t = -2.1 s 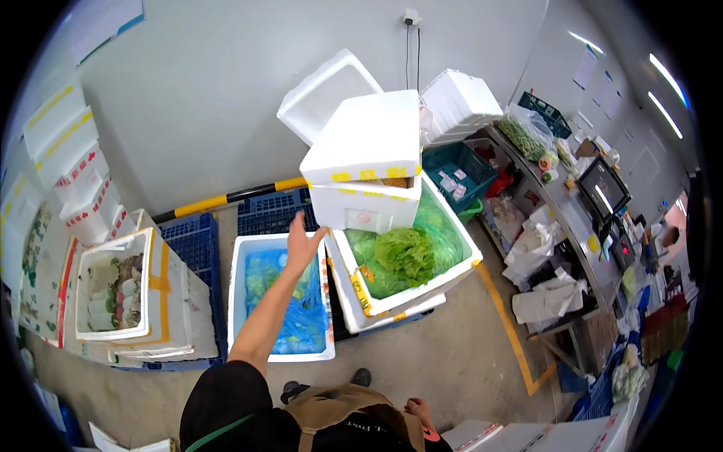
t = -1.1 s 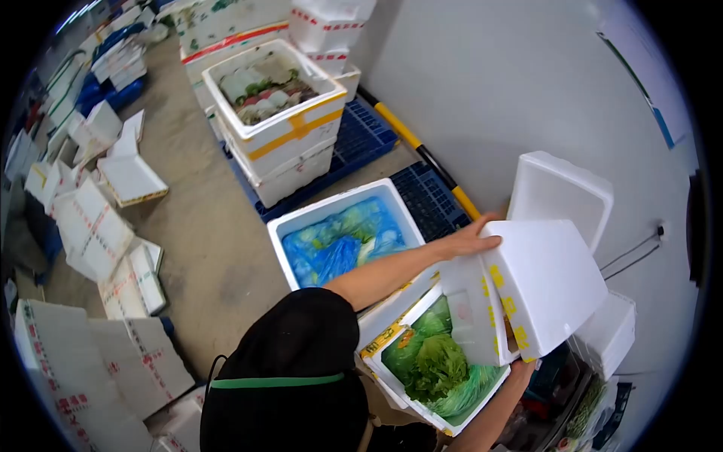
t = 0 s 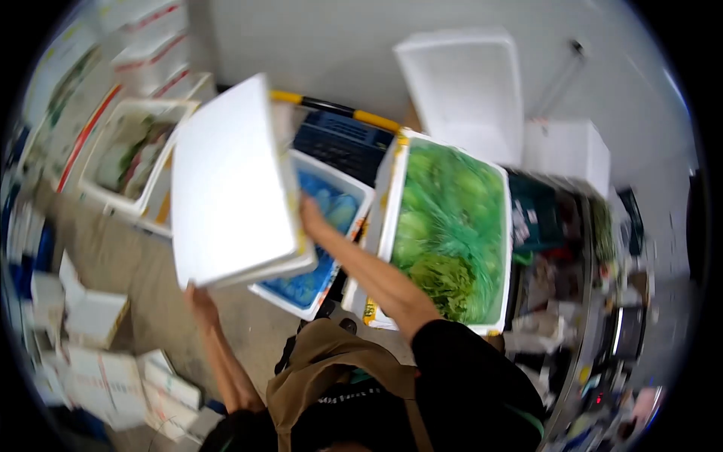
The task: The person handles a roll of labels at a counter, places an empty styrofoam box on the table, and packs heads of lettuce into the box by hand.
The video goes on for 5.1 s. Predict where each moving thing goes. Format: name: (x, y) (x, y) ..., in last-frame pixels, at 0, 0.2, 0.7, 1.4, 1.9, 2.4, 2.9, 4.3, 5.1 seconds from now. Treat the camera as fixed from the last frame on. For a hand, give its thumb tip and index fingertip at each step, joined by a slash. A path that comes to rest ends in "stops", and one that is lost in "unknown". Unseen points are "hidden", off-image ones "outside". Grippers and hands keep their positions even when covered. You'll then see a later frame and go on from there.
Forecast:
small white foam box with lid: (239, 186) (250, 232) (262, 239) (256, 230) stops
head of lettuce: (442, 284) (442, 284) (442, 284) (498, 323) (512, 298) (498, 299) (515, 332) (520, 336) (432, 259)
green plastic liner bag: (450, 224) (450, 224) (450, 224) (459, 237) (486, 237) (491, 220) (507, 244) (482, 264) (400, 232)
left hand: (188, 284)/(194, 273) (212, 305)/(206, 292) (233, 297)/(221, 284) (464, 253)/(471, 239) (477, 267)/(479, 256) (478, 273)/(475, 264) (486, 286)/(477, 276) (412, 334)/(422, 319) (201, 247)/(195, 236)
right hand: (300, 198)/(298, 195) (287, 242)/(290, 234) (362, 264)/(373, 227) (524, 333)/(531, 311) (535, 299)/(518, 263) (518, 302)/(496, 272) (534, 343)/(522, 302) (540, 336)/(527, 295) (445, 244)/(444, 223)

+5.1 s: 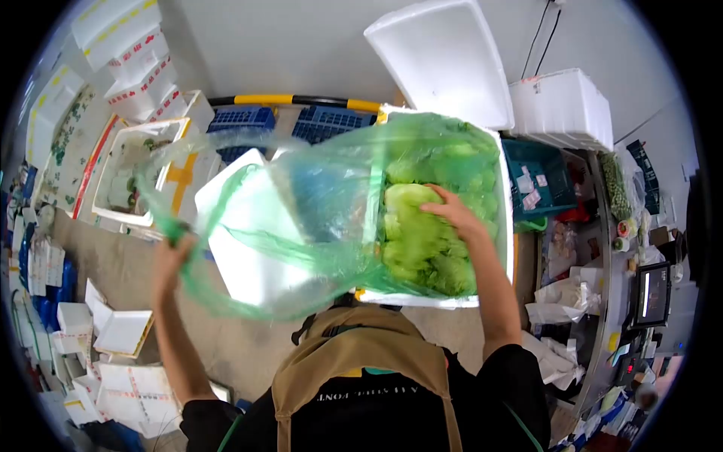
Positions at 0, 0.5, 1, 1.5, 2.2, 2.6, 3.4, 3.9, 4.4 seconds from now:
head of lettuce: (416, 226) (392, 210) stops
green plastic liner bag: (378, 203) (390, 212) (413, 211) (398, 211) (413, 215) (420, 204) (423, 211) (433, 217) (436, 218)
torn piece of green plastic: hidden hidden hidden hidden hidden hidden (303, 371) (378, 373) (405, 367)
left hand: (190, 237)/(186, 230) (372, 266)/(349, 225) (344, 265)/(332, 266) (384, 146)/(368, 142) (356, 176)/(349, 180) (332, 249)/(334, 257) (272, 410)/(274, 407) (311, 374)/(312, 370) (387, 369)/(381, 362)
right hand: (421, 207)/(425, 188) (456, 158)/(463, 134) (485, 122)/(490, 108) (480, 126)/(483, 124) (489, 157)/(486, 158) (524, 177)/(524, 177) (340, 344)/(317, 332) (447, 362)/(448, 368) (460, 393)/(458, 392)

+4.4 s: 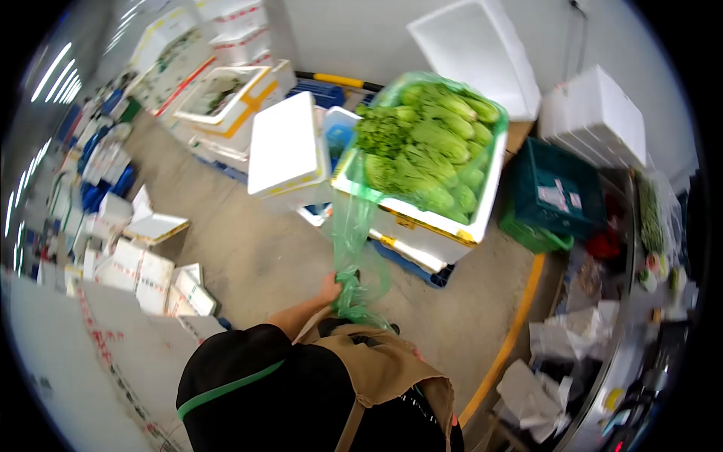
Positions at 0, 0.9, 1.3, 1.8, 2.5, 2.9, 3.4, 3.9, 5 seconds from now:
green plastic liner bag: (424, 153) (418, 128) stops
torn piece of green plastic: (359, 288) (342, 316) (389, 308) (465, 398) outside outside outside hidden outside
left hand: (341, 280)/(339, 273) (319, 326)/(320, 316) (375, 292)/(375, 288) (479, 401)/(476, 403) outside outside outside outside outside
right hand: (409, 355)/(407, 355) (328, 316)/(309, 310) (429, 375)/(428, 377) (462, 409)/(490, 401) outside outside outside unknown

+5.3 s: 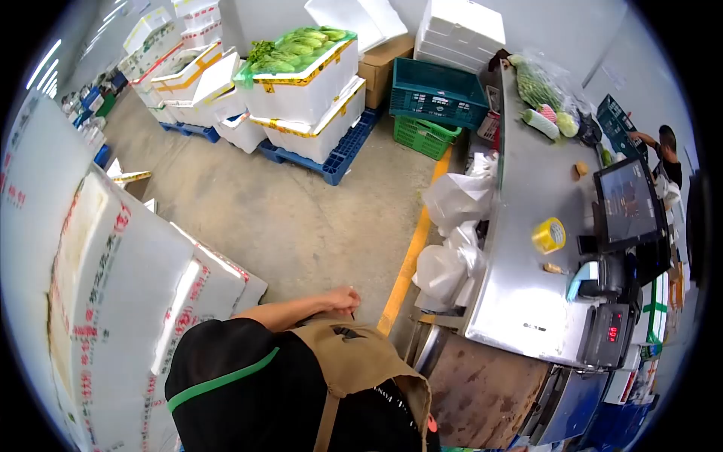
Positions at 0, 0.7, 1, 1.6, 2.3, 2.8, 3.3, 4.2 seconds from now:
long strip of red-bordered barcode labels: hidden (437, 85) (437, 85) (440, 95) (466, 67) (456, 98) (461, 102) (469, 117)

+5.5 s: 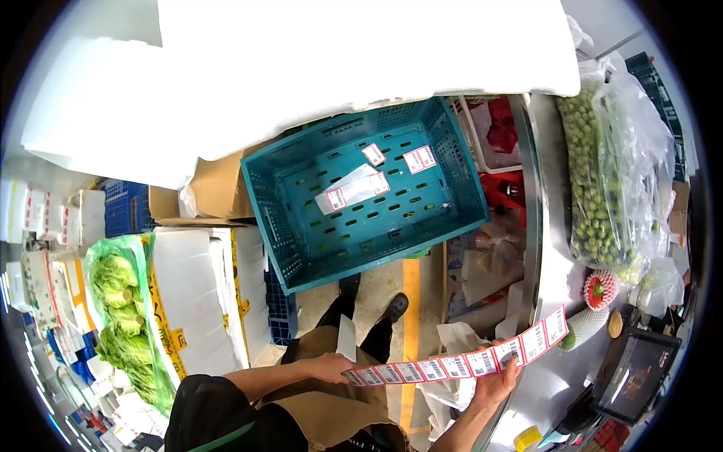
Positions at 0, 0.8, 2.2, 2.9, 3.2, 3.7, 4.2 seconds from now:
long strip of red-bordered barcode labels: (463, 365) (480, 416) outside outside outside outside outside
left hand: (347, 382)/(362, 371) (372, 411)/(381, 408) outside outside outside outside outside
right hand: (517, 359)/(515, 340) outside outside outside outside outside outside

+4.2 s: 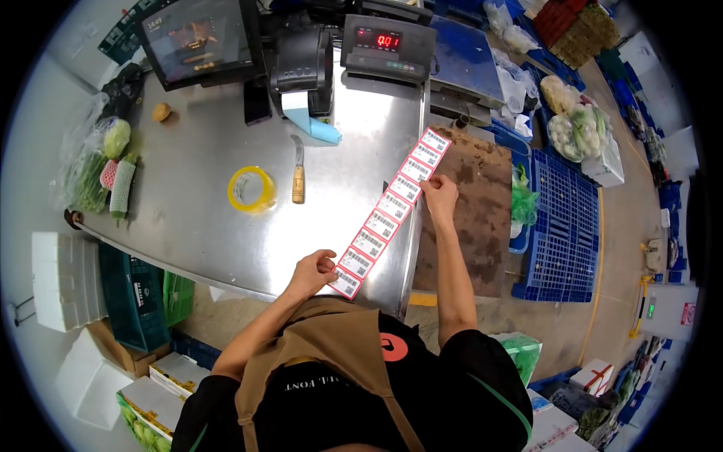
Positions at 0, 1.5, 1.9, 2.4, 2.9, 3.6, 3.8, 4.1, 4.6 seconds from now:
long strip of red-bordered barcode labels: (391, 211) (368, 214) stops
left hand: (335, 278)/(334, 259) (307, 229)/(303, 229) (306, 230)/(304, 230) (306, 228)/(303, 228) (307, 228)/(304, 226) (307, 229)/(304, 229) (307, 229)/(304, 229) (307, 230)/(305, 230) (311, 234)/(309, 235)
right hand: (424, 182)/(429, 179) (416, 91)/(415, 67) (414, 93)/(407, 68) (423, 97)/(427, 81) (419, 128)/(419, 115) (408, 217)/(406, 201) (408, 220)/(404, 203) (408, 221)/(405, 203) (410, 225)/(404, 210)

